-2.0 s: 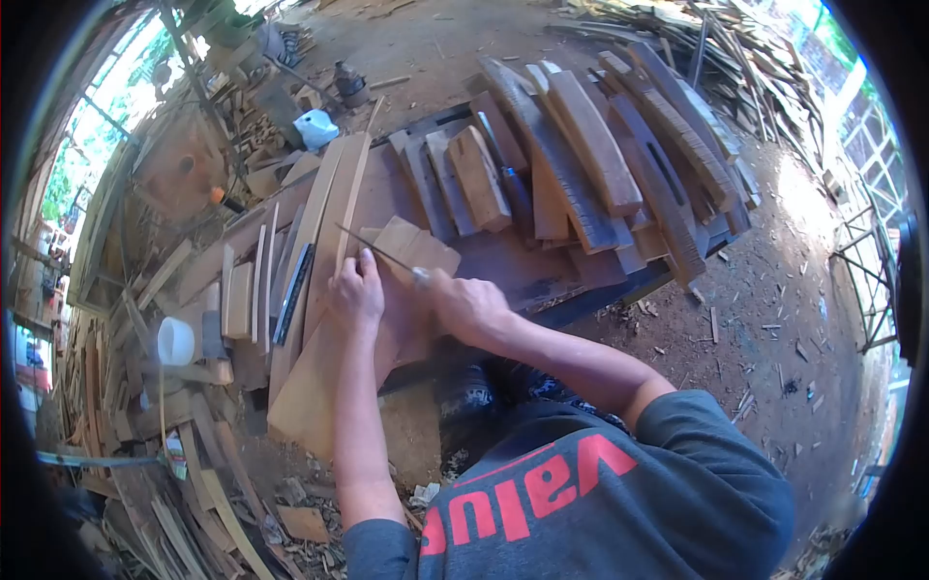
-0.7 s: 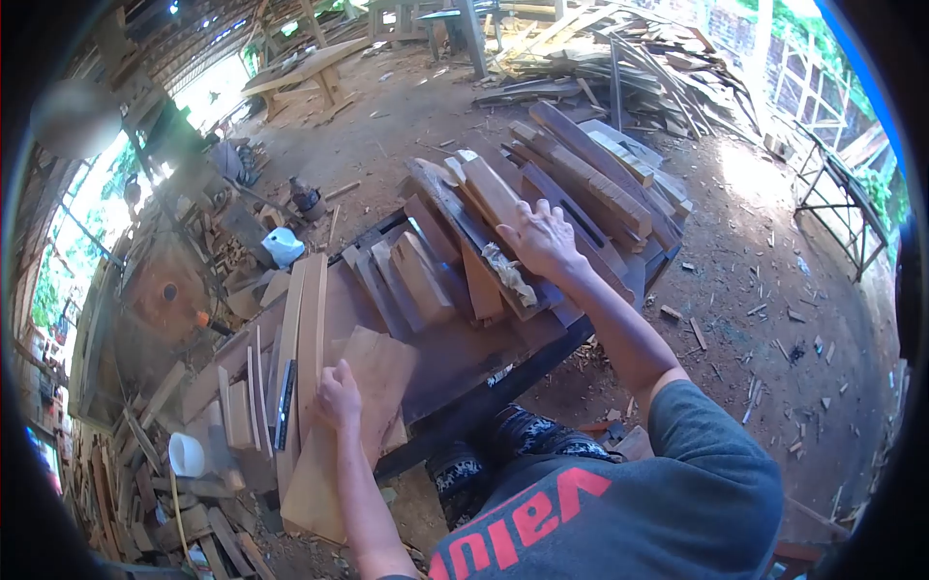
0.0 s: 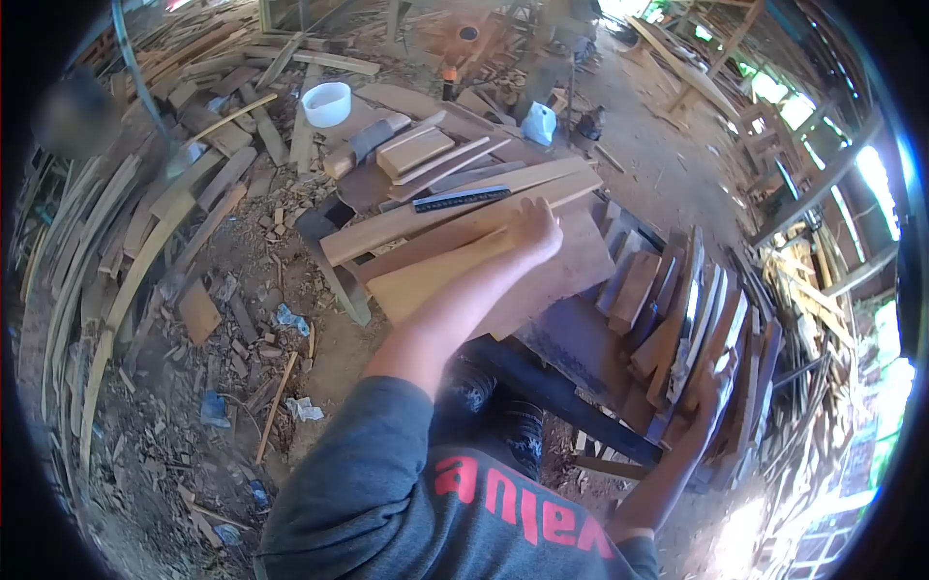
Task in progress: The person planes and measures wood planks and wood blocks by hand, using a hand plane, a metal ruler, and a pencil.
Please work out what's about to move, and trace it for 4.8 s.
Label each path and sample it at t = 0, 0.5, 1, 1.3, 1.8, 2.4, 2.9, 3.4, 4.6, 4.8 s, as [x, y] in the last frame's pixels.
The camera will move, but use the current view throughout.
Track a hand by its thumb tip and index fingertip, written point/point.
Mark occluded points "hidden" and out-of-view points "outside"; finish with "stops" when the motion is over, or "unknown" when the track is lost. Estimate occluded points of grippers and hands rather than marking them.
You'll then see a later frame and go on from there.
wide light-brown wooden plank: [496, 275] [487, 287] [492, 281] [492, 281] [492, 281] [492, 281] [492, 281] [492, 281] [536, 324] [545, 325]
wooden block wrapped with dark sandpaper: [369, 142] [369, 142] [369, 142] [370, 136] [355, 147] [372, 159] [531, 290] [558, 327] [590, 252] [576, 272]
left hand: [556, 220]/[540, 210] [530, 273]/[527, 250] [378, 155]/[352, 124] [367, 155]/[365, 142] [359, 152]/[356, 146] [376, 178]/[362, 158] [518, 314]/[522, 272] [473, 304]/[471, 269] [512, 346]/[499, 296] [520, 349]/[508, 297]
right hand: [710, 359]/[733, 346] [697, 364]/[723, 350] [697, 366]/[721, 352] [693, 365]/[719, 355] [699, 365]/[724, 362] [604, 356]/[619, 338] [528, 286]/[537, 291] [571, 310]/[558, 314] [582, 233]/[604, 239] [567, 253]/[592, 259]

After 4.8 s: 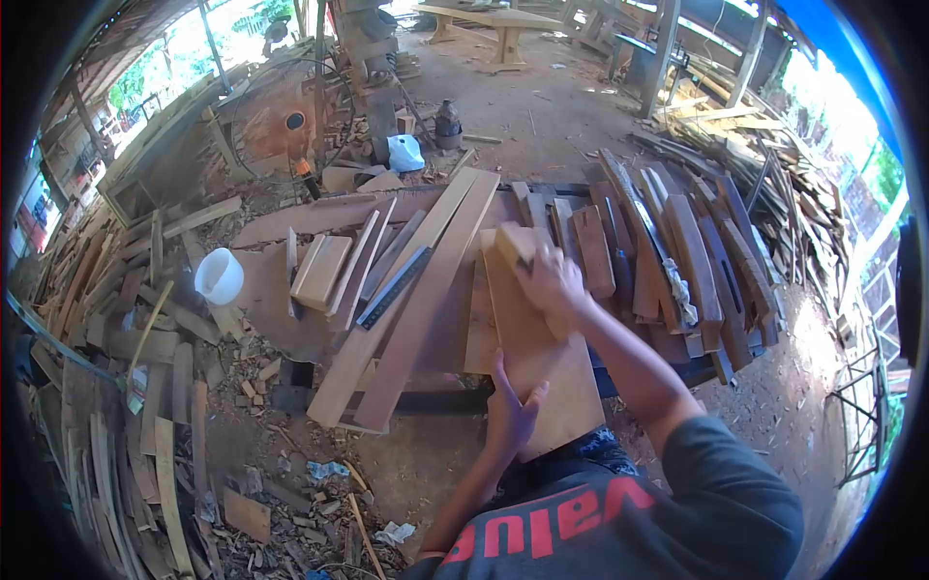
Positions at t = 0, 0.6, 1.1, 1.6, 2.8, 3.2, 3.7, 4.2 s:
wide light-brown wooden plank: [543, 342] [540, 342] [531, 344] [516, 324] [515, 308] stops
wooden block wrapped with dark sandpaper: [536, 278] [536, 291] [541, 299] [533, 289] [522, 227] [519, 271] [513, 280] [515, 281]
left hand: [540, 384]/[497, 349] [542, 385]/[499, 351] [529, 378]/[488, 339] [502, 330]/[477, 294] [497, 291]/[480, 264] [498, 306]/[481, 272] [495, 300]/[479, 275] [493, 294]/[479, 266]
right hand: [518, 272]/[541, 258] [517, 285]/[543, 265] [522, 288]/[551, 278] [517, 276]/[548, 279] [513, 227]/[533, 227] [505, 278]/[535, 263] [501, 288]/[529, 280] [503, 286]/[536, 273]

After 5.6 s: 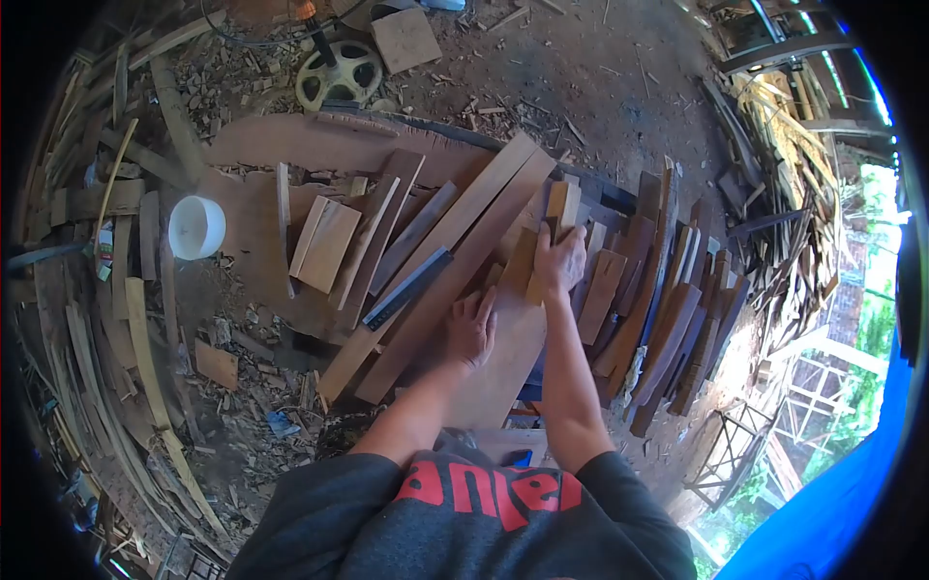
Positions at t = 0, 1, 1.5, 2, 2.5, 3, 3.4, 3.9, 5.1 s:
wooden block wrapped with dark sandpaper: [553, 241] [549, 272] [539, 291] [532, 317] [518, 351] [512, 365] [538, 302] [550, 270] [534, 299]
right hand: [540, 230]/[565, 238] [538, 255]/[563, 263] [530, 271]/[559, 274] [522, 298]/[548, 305] [508, 333]/[536, 336] [503, 343]/[532, 340] [527, 282]/[556, 287] [541, 247]/[569, 254] [527, 279]/[556, 280]

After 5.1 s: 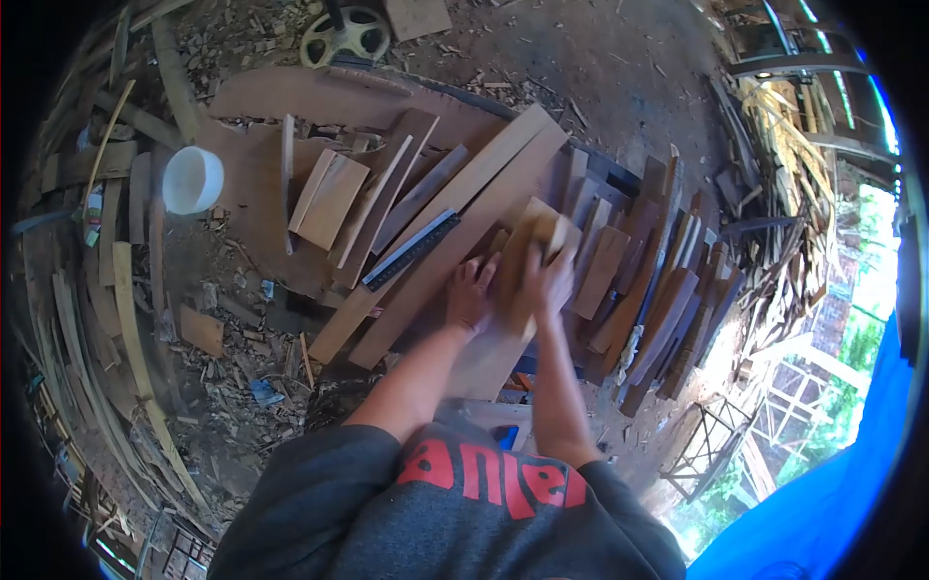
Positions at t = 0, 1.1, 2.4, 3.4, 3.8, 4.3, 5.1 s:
wooden block wrapped with dark sandpaper: [539, 268] [552, 259] [513, 338] [651, 392] [675, 376] [665, 363] [661, 366]
left hand: [493, 284]/[498, 256] [495, 284]/[498, 257] [500, 280]/[496, 252] [530, 283]/[539, 255] [543, 285]/[541, 251] [468, 369]/[430, 352] [446, 342]/[432, 351]
right hand: [533, 248]/[562, 252] [543, 231]/[575, 236] [509, 309]/[536, 312] [655, 373]/[663, 376] [687, 354]/[692, 361] [667, 349]/[679, 350] [672, 348]/[681, 350]

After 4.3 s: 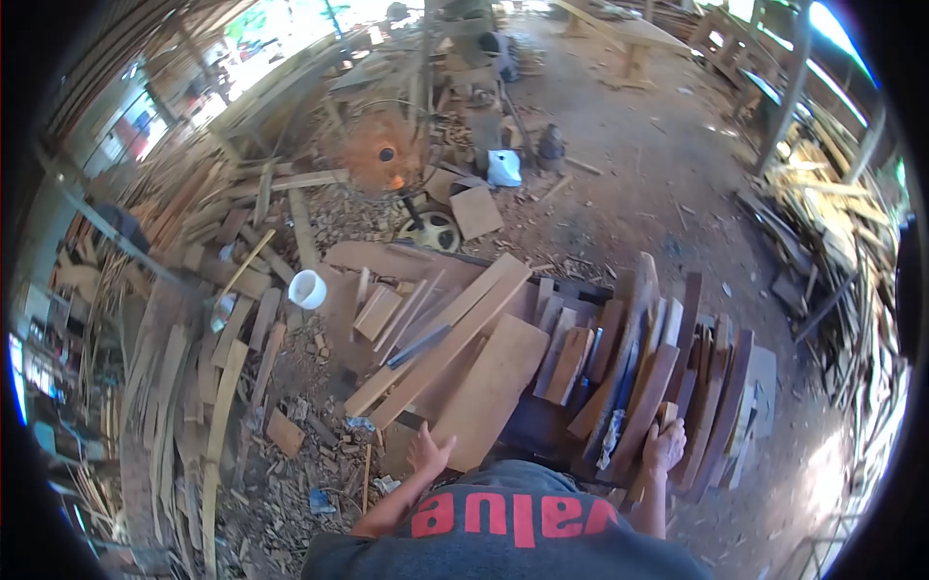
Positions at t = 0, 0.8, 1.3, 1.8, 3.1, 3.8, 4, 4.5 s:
wooden block wrapped with dark sandpaper: [659, 442] [657, 447] [544, 416] [503, 347] [522, 325] [492, 384] [512, 346] [503, 365]
left hand: [453, 441]/[426, 422] [442, 421]/[433, 430] [466, 399]/[453, 378] [479, 378]/[470, 359] stops
right hand: [657, 425]/[674, 425] [663, 423]/[680, 427] [543, 390]/[558, 397] [501, 328]/[520, 328] [518, 302]/[535, 306] [489, 362]/[509, 361] [512, 323]/[531, 323] [501, 344]/[520, 345]

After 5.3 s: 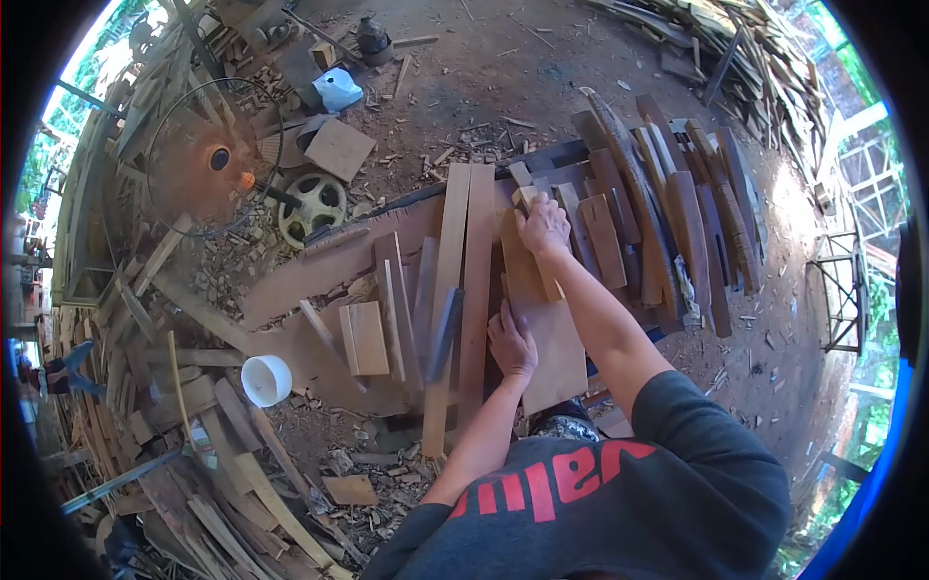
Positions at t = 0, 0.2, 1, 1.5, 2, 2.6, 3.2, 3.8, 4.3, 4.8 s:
wooden block wrapped with dark sandpaper: [539, 239] [557, 332] [546, 272] [553, 338] [555, 351] [548, 293] [534, 244] [532, 244] [539, 289] [544, 313]
right hand: [519, 214]/[539, 204] [536, 304]/[555, 292] [522, 247]/[546, 230] [531, 311]/[553, 294] [534, 331]/[556, 316] [522, 267]/[548, 257] [522, 233]/[545, 211] [519, 232]/[541, 210] [529, 277]/[553, 254] [532, 311]/[553, 288]

